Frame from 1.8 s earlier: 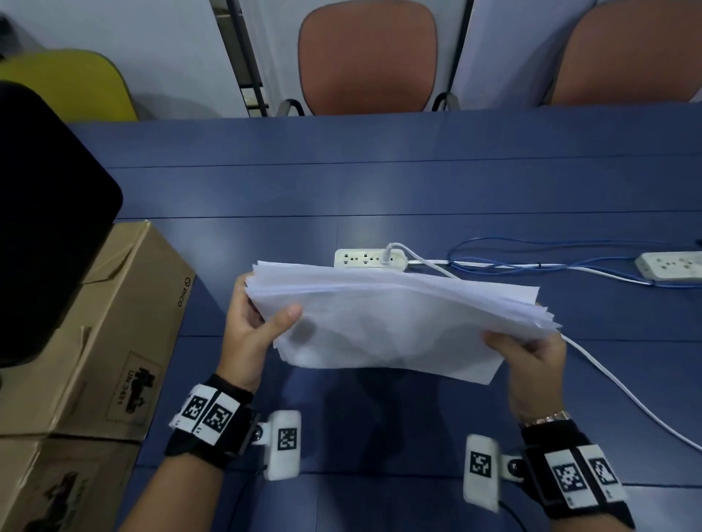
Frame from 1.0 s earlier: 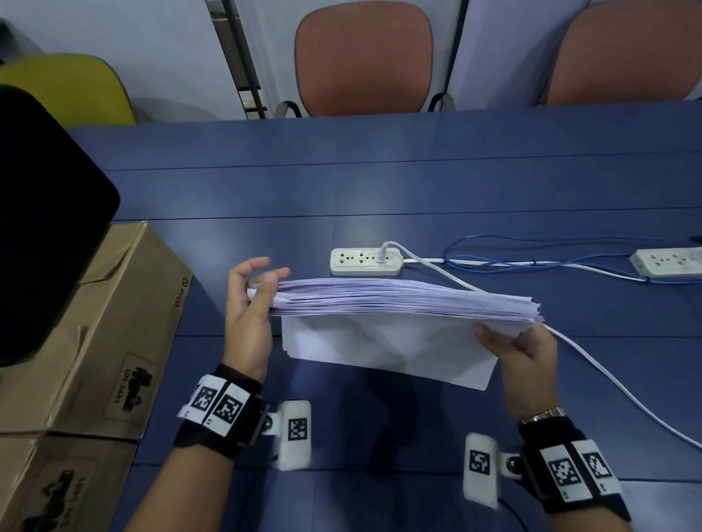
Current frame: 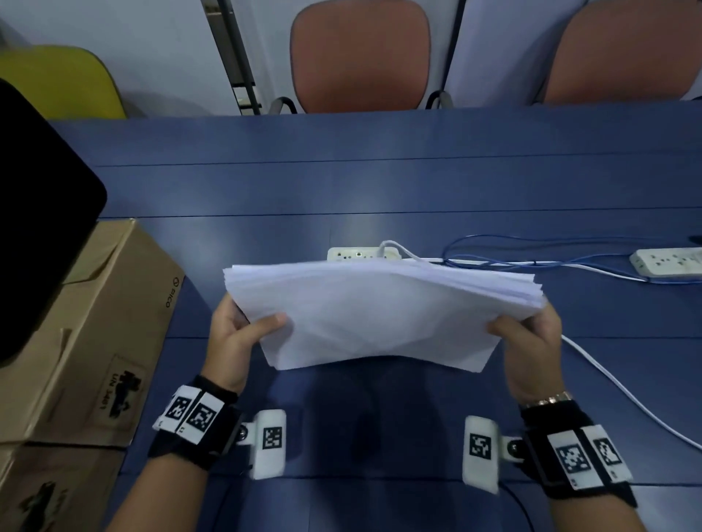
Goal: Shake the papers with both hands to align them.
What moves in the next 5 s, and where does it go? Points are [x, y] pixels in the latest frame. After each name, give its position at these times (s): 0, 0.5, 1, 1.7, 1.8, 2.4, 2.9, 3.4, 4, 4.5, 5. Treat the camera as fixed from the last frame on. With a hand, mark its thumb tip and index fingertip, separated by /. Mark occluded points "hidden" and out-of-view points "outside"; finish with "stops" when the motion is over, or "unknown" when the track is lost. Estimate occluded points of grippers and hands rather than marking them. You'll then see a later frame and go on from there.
stack of white papers: [384, 312] [373, 329] [379, 331] [380, 323] [380, 335] [385, 223] [352, 265] [368, 296] [364, 317] [364, 325] [365, 329]
left hand: [282, 320]/[274, 290] [281, 337]/[274, 310] [284, 340]/[268, 314] [277, 341]/[269, 313] [283, 350]/[274, 322] [301, 312]/[297, 282] [304, 339]/[254, 294] [308, 329]/[300, 302] [293, 322]/[288, 282] [235, 260]/[246, 235] [220, 244]/[247, 262]
right hand: [487, 325]/[489, 297] [461, 346]/[462, 325] [472, 340]/[476, 319] [472, 348]/[472, 333] [471, 352]/[469, 340] [506, 287]/[475, 259] [426, 290]/[413, 277] [451, 312]/[455, 299] [431, 326]/[431, 303] [433, 337]/[430, 311] [429, 343]/[427, 314]

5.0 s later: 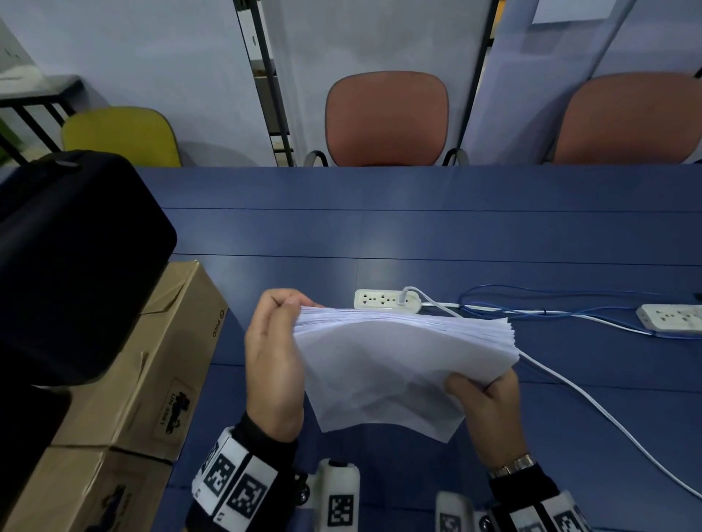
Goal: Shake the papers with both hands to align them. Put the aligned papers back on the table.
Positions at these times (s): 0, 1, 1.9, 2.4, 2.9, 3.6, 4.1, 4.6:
stack of white papers: [397, 367] [401, 367] [373, 354] [380, 389] [381, 395] [377, 381] [379, 358] [368, 432]
left hand: [295, 298]/[312, 311] [333, 378]/[341, 354] [305, 334]/[322, 326] [295, 374]/[286, 346] [299, 398]/[298, 377] [297, 397]/[295, 372] [332, 434]/[329, 409] [306, 432]/[303, 407]
right hand: [448, 382]/[446, 358] [452, 379]/[454, 373] [446, 326]/[474, 256] [456, 373]/[451, 351] [467, 405]/[462, 382] [496, 383]/[471, 375] [419, 387]/[429, 359] [419, 440]/[414, 412]

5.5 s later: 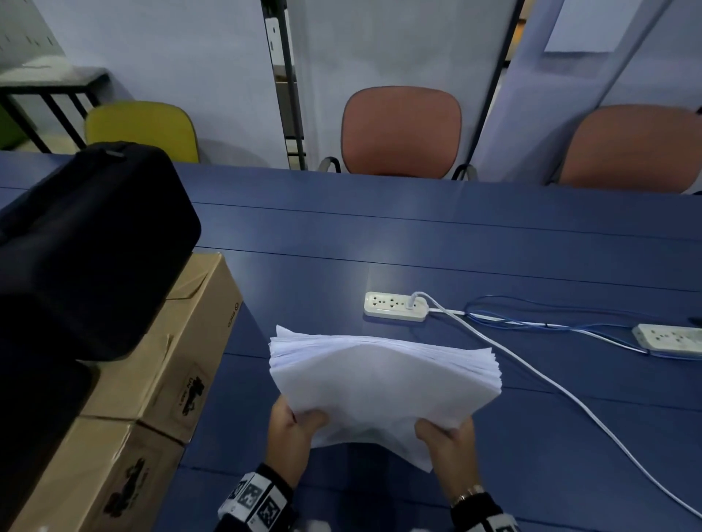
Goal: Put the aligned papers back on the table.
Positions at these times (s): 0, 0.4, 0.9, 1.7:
stack of white papers: [380, 389] [381, 391] [317, 389] [294, 375]
left hand: [325, 420]/[330, 396] [328, 425]/[332, 400] [267, 406]/[262, 397] [251, 383]/[236, 373]
right hand: [416, 425]/[418, 408] [416, 424]/[420, 411] [347, 414]/[357, 402] [332, 390]/[341, 394]

